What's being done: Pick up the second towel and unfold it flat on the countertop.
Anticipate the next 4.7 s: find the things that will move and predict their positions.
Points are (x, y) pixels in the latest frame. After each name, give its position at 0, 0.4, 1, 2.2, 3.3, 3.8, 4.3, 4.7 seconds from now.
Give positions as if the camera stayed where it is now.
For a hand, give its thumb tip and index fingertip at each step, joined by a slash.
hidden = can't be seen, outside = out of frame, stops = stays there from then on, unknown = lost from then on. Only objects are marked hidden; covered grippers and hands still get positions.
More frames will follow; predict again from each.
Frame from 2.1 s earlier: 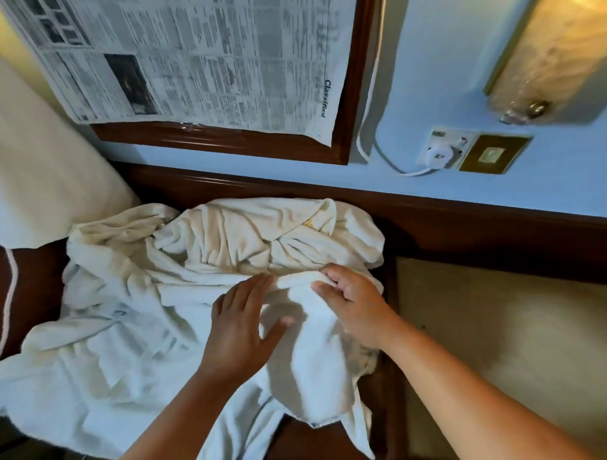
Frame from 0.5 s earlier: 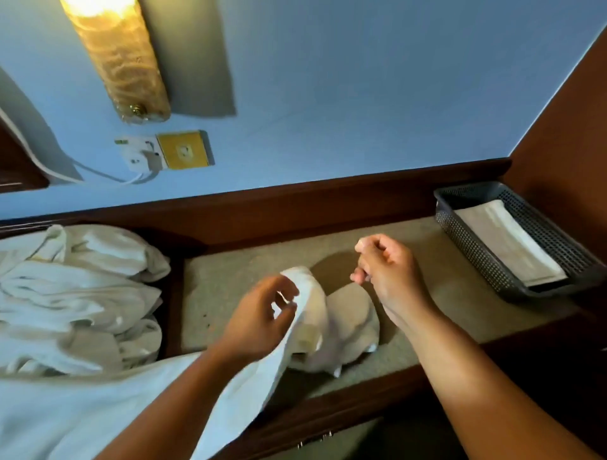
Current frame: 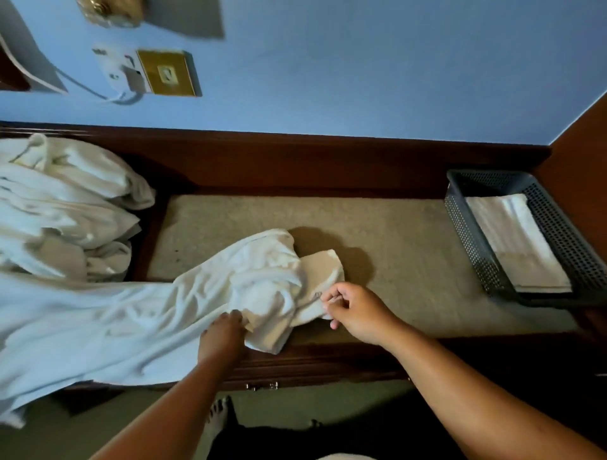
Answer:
white towel: (180, 318) (168, 341) (153, 400) outside outside outside outside outside
left hand: (242, 330)/(240, 322) (293, 315)/(284, 318) (296, 380)/(304, 356) (213, 423)/(212, 447) outside outside outside outside
right hand: (327, 304)/(324, 305) (321, 316)/(319, 295) (334, 354)/(327, 346) outside outside/(512, 456) outside outside outside

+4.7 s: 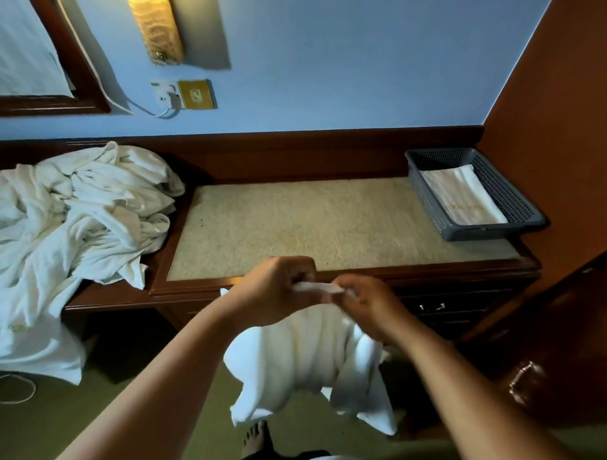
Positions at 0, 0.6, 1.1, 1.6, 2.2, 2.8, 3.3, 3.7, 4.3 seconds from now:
white towel: (308, 356) (319, 317) (325, 328) (304, 325) (333, 333) (333, 331) (322, 329) (335, 333) (330, 326)
left hand: (326, 295)/(304, 292) (239, 244)/(243, 249) (295, 246)/(299, 247) (306, 244)/(311, 243) (319, 265)/(306, 245) (336, 266)/(319, 261) (329, 270)/(324, 263) (327, 257)/(327, 268) (322, 291)/(322, 301)
right hand: (322, 295)/(324, 299) (392, 260)/(393, 263) (361, 269)/(349, 253) (321, 257)/(322, 250) (324, 249)/(335, 233) (352, 259)/(346, 253) (342, 234)/(345, 235) (335, 244)/(327, 240) (338, 244)/(337, 244)

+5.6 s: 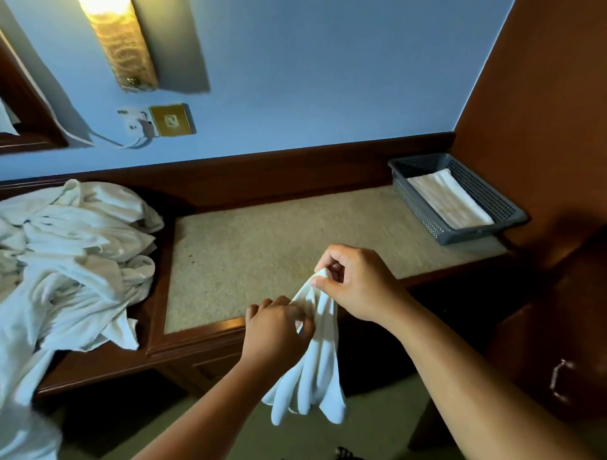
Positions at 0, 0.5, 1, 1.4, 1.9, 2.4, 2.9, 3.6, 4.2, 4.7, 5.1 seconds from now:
white towel: (313, 359) (340, 353) (358, 335) (366, 334) (335, 323) (307, 326) (317, 316) (339, 337) (344, 329) (348, 332) (354, 346)
left hand: (310, 313)/(306, 320) (322, 294)/(317, 305) (329, 327)/(333, 328) (338, 291)/(337, 306) (270, 347)/(260, 345) (232, 339)/(226, 346) (237, 302)/(223, 333) (336, 305)/(319, 305) (260, 336)/(251, 330) (247, 323)/(243, 326) (264, 305)/(269, 314)
right hand: (314, 278)/(324, 278) (321, 280)/(331, 278) (345, 263)/(356, 261) (346, 274)/(355, 271) (373, 224)/(380, 224) (393, 234)/(399, 236) (405, 233)/(397, 231) (337, 304)/(344, 305) (363, 290)/(379, 289) (366, 295)/(376, 296) (366, 316)/(375, 316)

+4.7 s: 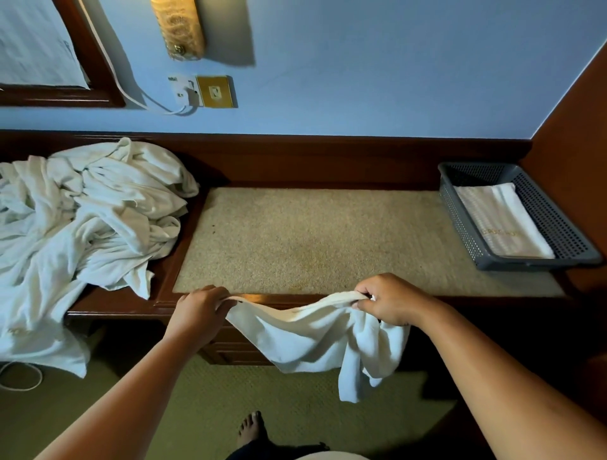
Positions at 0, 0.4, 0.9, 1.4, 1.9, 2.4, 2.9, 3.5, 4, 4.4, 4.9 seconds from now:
white towel: (327, 337) (326, 354) (306, 362) (331, 336) (343, 322) (327, 345) (350, 325) (329, 350) (332, 355) (342, 351) (324, 351)
left hand: (232, 302)/(229, 303) (245, 288)/(248, 298) (321, 278)/(320, 287) (309, 266)/(308, 279) (348, 305)/(329, 304) (323, 289)/(323, 291) (303, 318)/(292, 333) (336, 277)/(330, 290) (298, 305)/(284, 316) (325, 338)/(320, 329) (323, 306)/(320, 309)
right hand: (356, 304)/(366, 308) (349, 326)/(359, 329) (310, 309)/(314, 315) (345, 268)/(345, 274) (385, 221)/(377, 238) (362, 282)/(367, 256) (422, 225)/(408, 231) (345, 290)/(346, 302) (383, 287)/(389, 286) (367, 287)/(363, 296) (341, 318)/(341, 275)

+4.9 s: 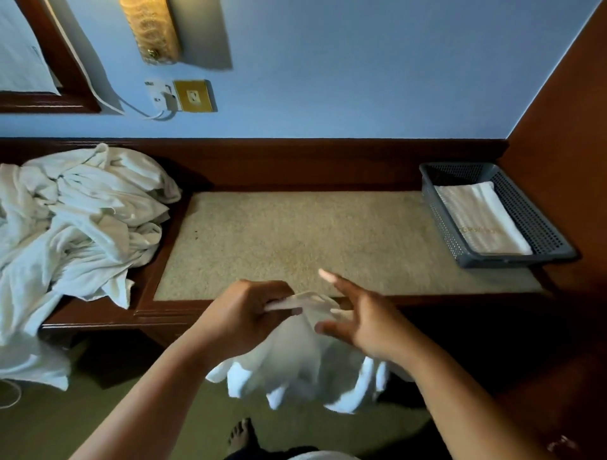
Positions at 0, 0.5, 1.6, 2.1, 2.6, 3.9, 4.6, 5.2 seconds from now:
white towel: (299, 356) (326, 342) (300, 347) (315, 352) (317, 352) (307, 327) (286, 333) (279, 361)
left hand: (296, 310)/(293, 313) (264, 277)/(258, 278) (300, 278)/(311, 272) (311, 288)/(321, 279) (326, 286)/(315, 284) (207, 343)/(198, 339) (166, 389)/(166, 369) (275, 334)/(263, 336)
right hand: (315, 322)/(317, 278) (358, 280)/(359, 283) (310, 280)/(309, 271) (315, 275)/(307, 244) (329, 262)/(337, 261) (411, 225)/(402, 233) (405, 258)/(397, 270) (305, 328)/(311, 325)

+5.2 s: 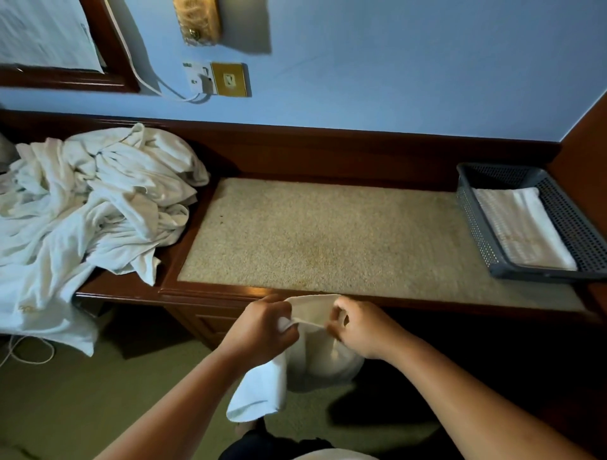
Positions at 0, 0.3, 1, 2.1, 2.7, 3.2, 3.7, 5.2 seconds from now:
white towel: (299, 356) (310, 370) (346, 358) (315, 353) (332, 329) (354, 345) (377, 362) (338, 365)
left hand: (297, 328)/(285, 329) (310, 339)/(299, 335) (331, 348)/(325, 300) (295, 291)/(308, 279) (311, 270)/(323, 259) (347, 322)/(336, 332) (366, 300)/(356, 302) (245, 368)/(242, 365)
right hand: (328, 325)/(334, 323) (329, 318)/(329, 317) (353, 317)/(357, 319) (325, 376)/(343, 310) (359, 301)/(361, 301) (347, 301)/(372, 299) (370, 305)/(419, 298) (387, 294)/(435, 297)

